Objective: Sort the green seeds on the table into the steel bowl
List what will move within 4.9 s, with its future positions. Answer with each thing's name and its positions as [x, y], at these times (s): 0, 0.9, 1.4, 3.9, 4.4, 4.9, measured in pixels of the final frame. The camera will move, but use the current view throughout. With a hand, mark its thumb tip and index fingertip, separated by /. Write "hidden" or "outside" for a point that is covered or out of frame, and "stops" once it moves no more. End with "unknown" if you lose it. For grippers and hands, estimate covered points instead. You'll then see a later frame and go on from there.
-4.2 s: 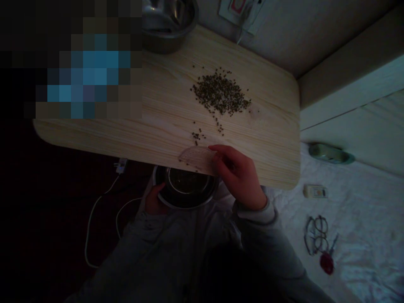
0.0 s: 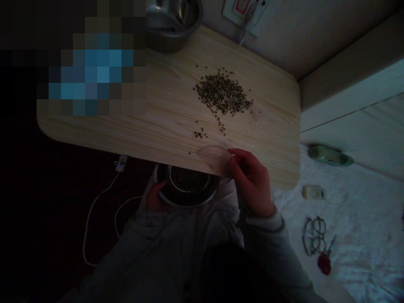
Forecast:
clear plastic protractor: [215, 157] [203, 159] [195, 162] [213, 155] [212, 154] [209, 155]
right hand: [232, 165]/[228, 153] [223, 166]/[216, 153] [217, 172]/[208, 158] [216, 175]/[210, 169] [215, 170]/[210, 166] [213, 172]/[206, 167]

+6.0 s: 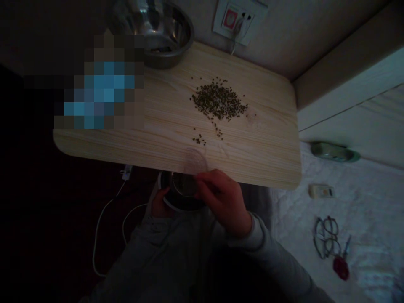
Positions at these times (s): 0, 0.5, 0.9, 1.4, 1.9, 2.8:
clear plastic protractor: [195, 163] [202, 161] [215, 159] [234, 158] [247, 147] [254, 114]
left hand: [170, 185]/[172, 183] [170, 186]/[170, 187] [166, 187]/[166, 188] [168, 186]/[169, 186] [169, 191]/[165, 189] [169, 190]/[165, 187]
right hand: [199, 185]/[190, 179] [208, 181]/[201, 176] [221, 173]/[215, 171] [242, 167]/[235, 164] [259, 155]/[253, 153] [266, 111]/[258, 106]

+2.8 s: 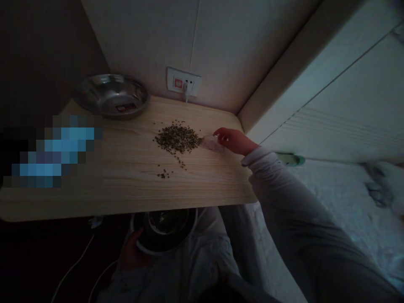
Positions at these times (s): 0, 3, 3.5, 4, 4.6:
clear plastic protractor: [211, 144] [179, 174] [185, 169] [187, 170] [184, 171]
steel bowl containing green seeds: [164, 227] [171, 242] [181, 245] [180, 261] [170, 237]
left hand: [144, 233]/[139, 231] [144, 253]/[141, 254] [155, 252]/[160, 253] [152, 262]/[155, 253] [147, 246]/[149, 244]
right hand: [220, 141]/[213, 138] [193, 174]/[186, 166] [196, 170]/[192, 162] stops

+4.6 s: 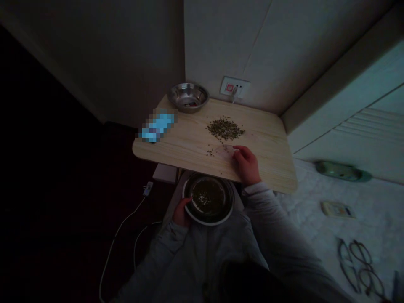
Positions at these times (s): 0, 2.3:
clear plastic protractor: [225, 152] [225, 164]
small cluster of green seeds: [210, 153] [209, 163]
right hand: [236, 153]/[233, 149] [236, 164]/[232, 159]

